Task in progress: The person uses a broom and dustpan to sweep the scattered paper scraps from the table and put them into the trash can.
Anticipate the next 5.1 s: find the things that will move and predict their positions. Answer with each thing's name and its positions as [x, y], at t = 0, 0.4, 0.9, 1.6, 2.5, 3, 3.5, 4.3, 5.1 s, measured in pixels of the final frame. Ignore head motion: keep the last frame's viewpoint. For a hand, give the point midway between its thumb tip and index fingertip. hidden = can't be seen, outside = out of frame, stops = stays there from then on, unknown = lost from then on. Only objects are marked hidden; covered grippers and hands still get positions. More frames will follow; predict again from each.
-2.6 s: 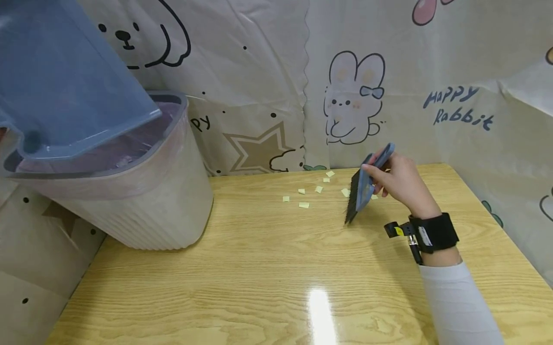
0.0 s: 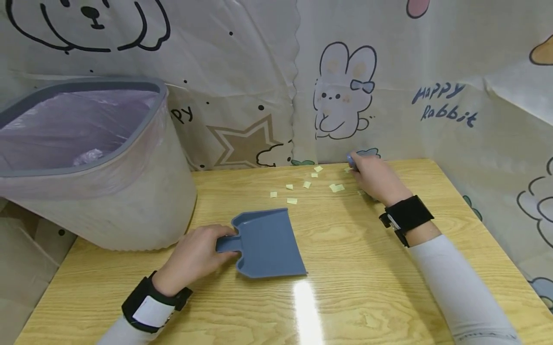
small blue hand broom: [354, 165] [336, 175] [321, 195] [310, 214] [355, 184] [344, 212] [327, 222] [305, 229] [318, 207]
bunch of yellow paper scraps: [341, 187] [336, 188] hidden hidden [314, 224] [314, 224] [311, 223] [299, 240] [283, 244]
right hand: [344, 171] [328, 180] [310, 196] [304, 221] [340, 189] [321, 197] [303, 204] [285, 212] [302, 190]

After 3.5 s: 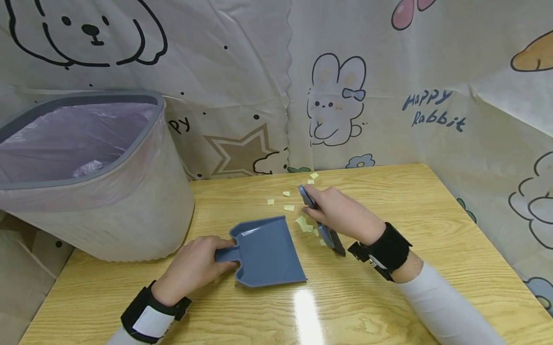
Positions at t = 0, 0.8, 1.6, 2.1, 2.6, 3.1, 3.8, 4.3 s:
small blue hand broom: [323, 227] [302, 234] [314, 212] [318, 216] [309, 222] [295, 230] [315, 215] [302, 233]
bunch of yellow paper scraps: [308, 228] [296, 245] [281, 250] [282, 249] [279, 249] [273, 250] stops
right hand: [299, 209] [281, 218] [297, 196] [300, 198] [289, 206] [279, 213] [298, 197] [285, 214]

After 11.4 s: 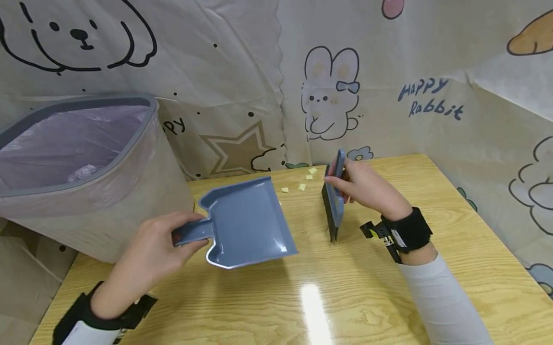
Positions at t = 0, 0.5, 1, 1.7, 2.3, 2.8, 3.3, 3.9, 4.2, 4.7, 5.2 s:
blue dustpan: [246, 223] [250, 249] stops
small blue hand broom: [334, 199] [334, 197] [331, 191] [276, 175] [269, 180] [270, 186] [281, 200] [311, 226] [314, 224] [353, 206] [354, 216]
bunch of yellow paper scraps: [291, 190] [291, 190] [291, 190] [291, 190] [291, 190] [275, 202] [274, 210] [304, 236] stops
left hand: [203, 229] [217, 251] [218, 256] [219, 258] stops
right hand: [319, 180] [320, 178] [318, 174] [274, 183] [266, 184] [270, 189] [286, 200] [309, 230] [308, 225] [335, 198] [328, 201]

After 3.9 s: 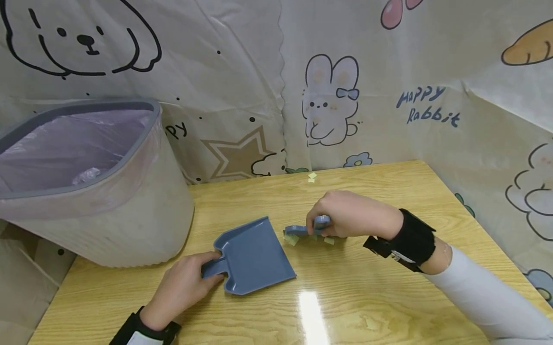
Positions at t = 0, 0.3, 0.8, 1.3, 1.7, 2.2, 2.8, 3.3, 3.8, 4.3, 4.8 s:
small blue hand broom: [311, 230] [315, 228] [353, 210] [354, 220] [325, 234] [295, 244] [266, 254] [266, 255] [259, 238] [303, 226] [278, 246]
bunch of yellow paper scraps: [305, 240] [305, 240] [305, 240] [305, 240] [299, 240] hidden hidden hidden [251, 263] stops
right hand: [309, 233] [309, 229] [335, 202] [328, 205] [300, 215] [270, 225] [243, 238] [243, 238] [242, 220] [283, 207] [254, 230]

